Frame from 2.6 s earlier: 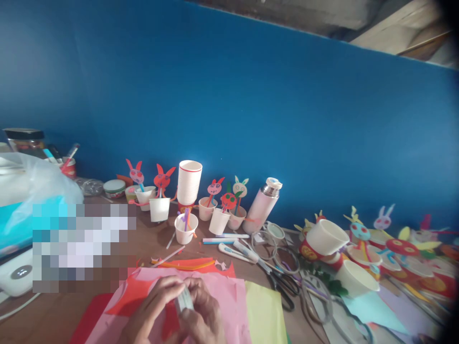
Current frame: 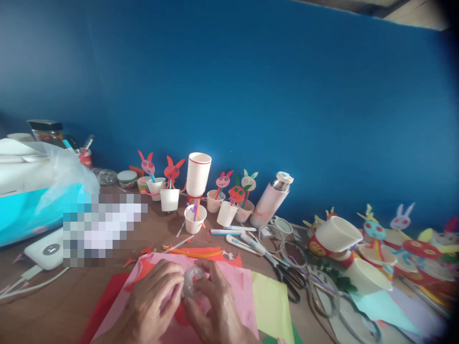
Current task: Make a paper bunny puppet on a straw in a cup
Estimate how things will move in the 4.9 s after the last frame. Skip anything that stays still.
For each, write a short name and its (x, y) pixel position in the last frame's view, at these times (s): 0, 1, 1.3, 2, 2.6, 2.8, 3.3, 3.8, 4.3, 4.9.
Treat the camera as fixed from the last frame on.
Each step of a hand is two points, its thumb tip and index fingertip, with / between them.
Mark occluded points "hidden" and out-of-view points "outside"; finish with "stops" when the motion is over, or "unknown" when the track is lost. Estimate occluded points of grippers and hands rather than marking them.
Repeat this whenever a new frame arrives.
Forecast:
left hand: (177, 279)/(186, 285) (185, 278)/(182, 290) (183, 272)/(179, 287) (178, 282)/(188, 285) (180, 269)/(177, 287) (182, 271)/(180, 287) (176, 263)/(178, 270) (186, 279)/(178, 288) (184, 278)/(178, 284) (182, 274)/(178, 286)
right hand: (190, 301)/(187, 295) (190, 299)/(184, 297) (189, 301)/(183, 298) (189, 296)/(184, 295) (194, 302)/(192, 288) (200, 297)/(191, 287) (198, 294)/(189, 286) (197, 294)/(192, 290) (188, 307)/(188, 283) (201, 285)/(195, 286)

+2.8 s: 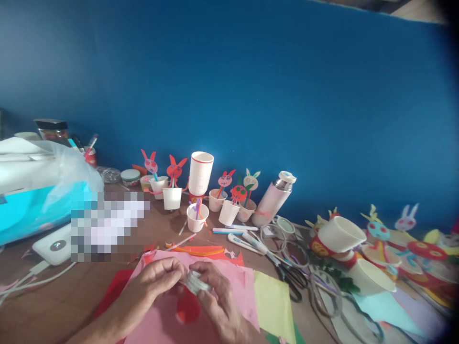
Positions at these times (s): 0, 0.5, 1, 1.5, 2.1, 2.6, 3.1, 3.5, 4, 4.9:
clear tape roll: (196, 284) (198, 282) (198, 284) (197, 286) (201, 279) (205, 276) (200, 269) (202, 273) (200, 277) (201, 278)
left hand: (185, 268)/(183, 284) (179, 261)/(181, 268) (188, 276)/(181, 285) (187, 276)/(181, 281) (185, 272)/(181, 283) (179, 274)/(180, 278) (178, 264)/(175, 271) (181, 271)/(177, 277) (186, 269)/(184, 278) (180, 268)/(190, 270)
right hand: (203, 294)/(195, 284) (201, 291)/(192, 283) (200, 291)/(194, 287) (191, 304)/(191, 281) (204, 282)/(197, 283) (216, 267)/(206, 272) (210, 267)/(205, 261) (201, 280)/(202, 261) (204, 280)/(197, 275) (207, 274)/(197, 275)

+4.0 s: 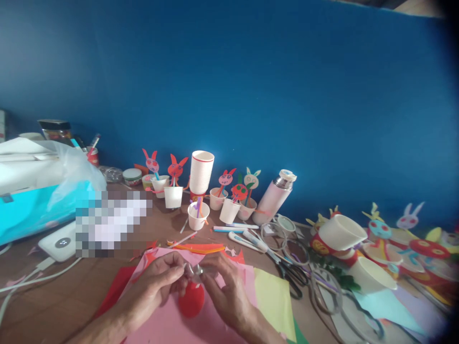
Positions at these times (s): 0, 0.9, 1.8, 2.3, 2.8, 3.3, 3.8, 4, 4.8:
clear tape roll: (201, 273) (201, 274) (197, 279) (199, 277) (190, 259) stops
black-handled scissors: (283, 265) (283, 265) (283, 265) (283, 265) (283, 264) (284, 264) (286, 265) (287, 266) (292, 241)
yellow paper sheet: (274, 302) (274, 302) (274, 302) (274, 302) (274, 302) (274, 302) (274, 302) (274, 302) (289, 300)
left hand: (187, 265)/(185, 274) (181, 264)/(190, 266) (189, 273)/(183, 290) (189, 273)/(188, 284) (185, 268)/(181, 284) (182, 272)/(176, 285) (183, 270)/(176, 287) (182, 268)/(175, 285) (180, 270)/(176, 283)
right hand: (204, 276)/(198, 272) (208, 271)/(197, 271) (204, 281)/(193, 281) (207, 278)/(200, 267) (260, 234)/(254, 235) (292, 273)/(283, 259) (299, 276)/(285, 263) (302, 281)/(288, 263) (299, 252)/(296, 234)

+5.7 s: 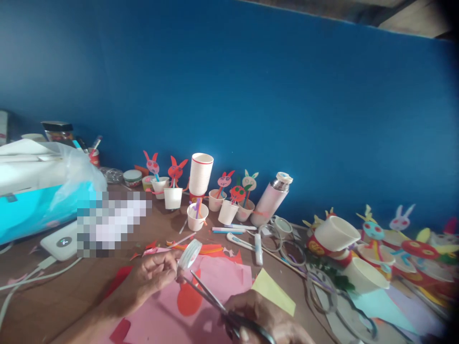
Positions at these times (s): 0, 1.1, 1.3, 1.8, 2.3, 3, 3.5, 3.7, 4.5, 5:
clear tape roll: (189, 255) (199, 262) (198, 263) (193, 264) (188, 252) (169, 233) (159, 226) (164, 229) (172, 233) (163, 235)
black-handled scissors: (226, 314) (213, 310) (213, 310) (233, 286) (287, 261) (283, 274) (283, 273) stops
small piece of clear tape: hidden hidden hidden (184, 284) (179, 272) (161, 250) (161, 245) (161, 243) (160, 235) (155, 237)
left hand: (178, 269)/(171, 282) (186, 284)/(179, 296) (185, 283)/(177, 296) (182, 278)/(175, 291) (177, 261)/(170, 277) (159, 239)/(156, 247) (161, 237)/(158, 236) (164, 238)/(162, 238) (164, 231)/(165, 232) (162, 232)/(161, 234)
right hand: (241, 343)/(221, 335) (225, 331)/(209, 333) (226, 333)/(211, 334) (227, 307)/(224, 285) (296, 269)/(288, 255) (294, 272)/(287, 266) (242, 276)/(232, 262) (243, 297)/(236, 281) (186, 271)/(182, 258) (171, 241)/(169, 237)

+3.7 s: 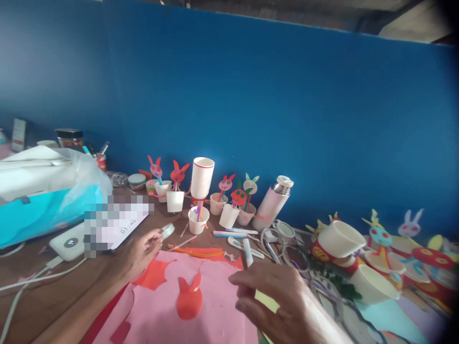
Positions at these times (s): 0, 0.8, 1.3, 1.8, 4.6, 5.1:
small piece of clear tape: (162, 245) (162, 238) (157, 240) (168, 236) (215, 241) (204, 248)
left hand: (166, 241)/(164, 241) (166, 233)/(167, 234) (164, 234)/(163, 236) (158, 229)/(160, 229) unknown
right hand: (240, 299)/(232, 283) (186, 274)/(182, 260) (172, 243)/(170, 240) (170, 237)/(168, 238) (220, 237)/(220, 243) (207, 246)/(208, 255)

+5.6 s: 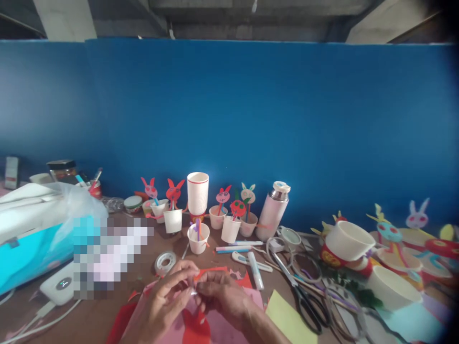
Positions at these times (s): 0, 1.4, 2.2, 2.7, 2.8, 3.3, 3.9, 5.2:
small piece of clear tape: (193, 290) (195, 305) (193, 315) (197, 316) (197, 316) (192, 327) (193, 318) (197, 314)
right hand: (197, 286)/(197, 293) (197, 304)/(201, 304) (209, 313)/(206, 328) (210, 323)/(207, 333) (210, 324)/(207, 333) (205, 331)/(203, 341) (210, 317)/(209, 328) (211, 317)/(210, 324)

